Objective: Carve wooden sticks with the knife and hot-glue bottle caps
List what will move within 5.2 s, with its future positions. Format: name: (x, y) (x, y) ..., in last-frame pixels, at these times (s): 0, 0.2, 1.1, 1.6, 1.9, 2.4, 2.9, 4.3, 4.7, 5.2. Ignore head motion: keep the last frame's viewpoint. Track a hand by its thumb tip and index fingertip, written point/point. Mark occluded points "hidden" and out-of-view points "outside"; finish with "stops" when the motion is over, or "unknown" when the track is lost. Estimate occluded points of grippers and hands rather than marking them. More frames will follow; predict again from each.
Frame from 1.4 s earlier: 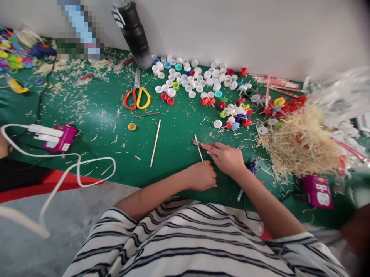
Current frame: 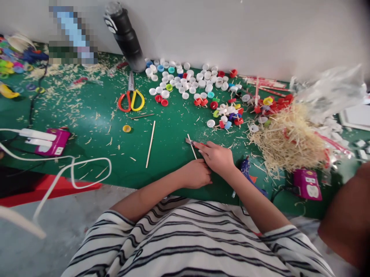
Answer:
red utility knife: (195, 145) (198, 146) (197, 145) (196, 144) (196, 144) (197, 145) (199, 146) (194, 139) (194, 129) (199, 141)
right hand: (201, 150)/(195, 143) (203, 152)/(198, 144) (202, 151)/(197, 143) (201, 151)/(196, 142) (202, 151)/(197, 143) (202, 152)/(197, 144) (205, 152)/(199, 145) (199, 144)/(193, 136) (198, 135)/(194, 127) (203, 147)/(199, 139)

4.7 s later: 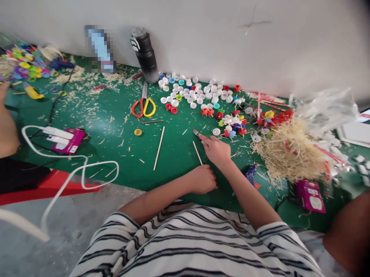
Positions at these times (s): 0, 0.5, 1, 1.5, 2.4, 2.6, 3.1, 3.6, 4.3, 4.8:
red utility knife: (201, 136) (205, 148) (204, 152) (204, 154) (200, 139) (201, 140) (204, 157) (204, 155) (198, 147) (202, 150)
right hand: (204, 142)/(201, 134) (209, 154)/(205, 146) (210, 157)/(203, 150) (209, 158)/(203, 153) (205, 145)/(200, 139) (205, 144)/(200, 137) (209, 161)/(203, 155) (209, 159)/(204, 152) (204, 151)/(199, 145) (208, 155)/(202, 149)

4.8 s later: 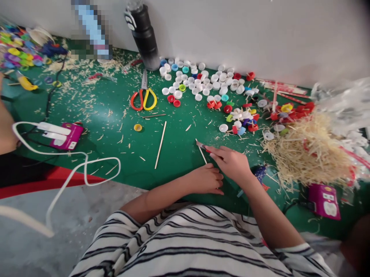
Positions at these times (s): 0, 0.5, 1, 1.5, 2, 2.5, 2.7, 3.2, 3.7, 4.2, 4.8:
red utility knife: (206, 148) (208, 153) (209, 154) (207, 152) (211, 133) (210, 157) (209, 155) (206, 143) (210, 152) (206, 149) (204, 144)
left hand: (223, 195)/(216, 186) (223, 193)/(216, 185) (223, 192)/(217, 186) (222, 192)/(217, 184) (224, 195)/(217, 187) (222, 193)/(216, 186) (222, 191)/(216, 184) (222, 192)/(217, 186) (222, 194)/(214, 187) (220, 188)/(211, 186) (219, 188)/(210, 185)
right hand: (213, 154)/(207, 147) (215, 157)/(208, 151) (215, 159)/(208, 152) (214, 157)/(207, 150) (215, 138)/(210, 131) (217, 163)/(210, 155) (215, 161)/(209, 154) (212, 150)/(207, 141) (215, 157)/(208, 150) (211, 155)/(205, 148) (209, 149)/(203, 141)

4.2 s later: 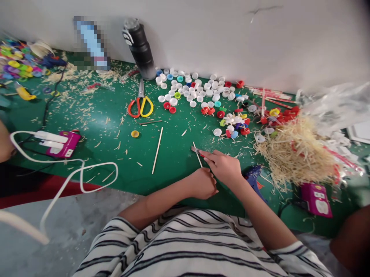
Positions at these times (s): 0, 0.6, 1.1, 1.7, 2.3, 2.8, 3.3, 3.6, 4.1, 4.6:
thin wooden stick: (199, 160) (199, 159) (198, 158) (198, 157) (198, 159) (184, 153) (179, 150) (190, 132) (189, 139) (188, 137)
red utility knife: (202, 153) (200, 148) (199, 148) (199, 147) (195, 146) (217, 161) (204, 162) (201, 147) (195, 149) (194, 150)
left hand: (217, 191)/(208, 189) (216, 191)/(207, 189) (216, 190)/(208, 188) (216, 189)/(209, 186) (216, 190)/(210, 188) (176, 159)/(178, 169) (165, 131)/(170, 143) (204, 94)/(198, 112) (205, 99)/(201, 119) (202, 100)/(195, 120)
right hand: (207, 158)/(201, 152) (205, 152)/(199, 145) (203, 154)/(198, 145) (203, 153)/(198, 144) (197, 151)/(194, 143) (219, 165)/(214, 156) (206, 166)/(201, 156) (205, 151)/(201, 144) (197, 154)/(194, 142) (198, 157)/(195, 144)

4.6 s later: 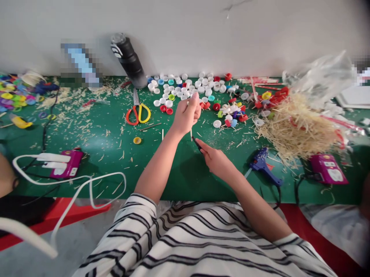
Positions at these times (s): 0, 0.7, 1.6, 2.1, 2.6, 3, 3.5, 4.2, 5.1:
thin wooden stick: (191, 130) (193, 137) (182, 130) (174, 127) (177, 127) (178, 126) (183, 125) (188, 127) (190, 128)
left hand: (198, 91)/(194, 112) (204, 99)/(196, 118) (173, 92)/(174, 116) (157, 95)/(160, 114) (163, 91)/(171, 109) (165, 90)/(169, 110) (174, 85)/(175, 108) (193, 87)/(184, 110) (204, 94)/(188, 111)
right hand: (204, 151)/(198, 139) (202, 152)/(196, 142) (200, 152)/(194, 143) (199, 150)/(193, 142) (201, 145)/(195, 141) (200, 142)/(196, 140) (197, 142)/(194, 139) (195, 141)/(197, 142) (194, 142)/(201, 148)

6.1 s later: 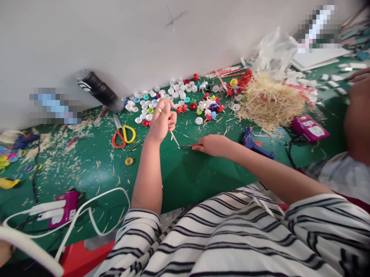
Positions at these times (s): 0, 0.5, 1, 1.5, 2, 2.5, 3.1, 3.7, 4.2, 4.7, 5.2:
red utility knife: (195, 147) (190, 143) (185, 143) (186, 146) (186, 144) (186, 145) (192, 148) (188, 146) (187, 143) (190, 146) (194, 147)
left hand: (172, 100)/(173, 108) (169, 100)/(174, 107) (167, 99)/(170, 111) (176, 101)/(177, 115) (164, 96)/(167, 112) unknown
right hand: (193, 147)/(202, 149) (186, 143)/(195, 144) (181, 143)/(191, 145) (181, 146)/(192, 148) (181, 143)/(192, 147) (181, 144)/(192, 147) (189, 148)/(199, 151) (183, 144)/(194, 146) (181, 143)/(192, 147) (186, 146)/(195, 149) (191, 147)/(200, 150)

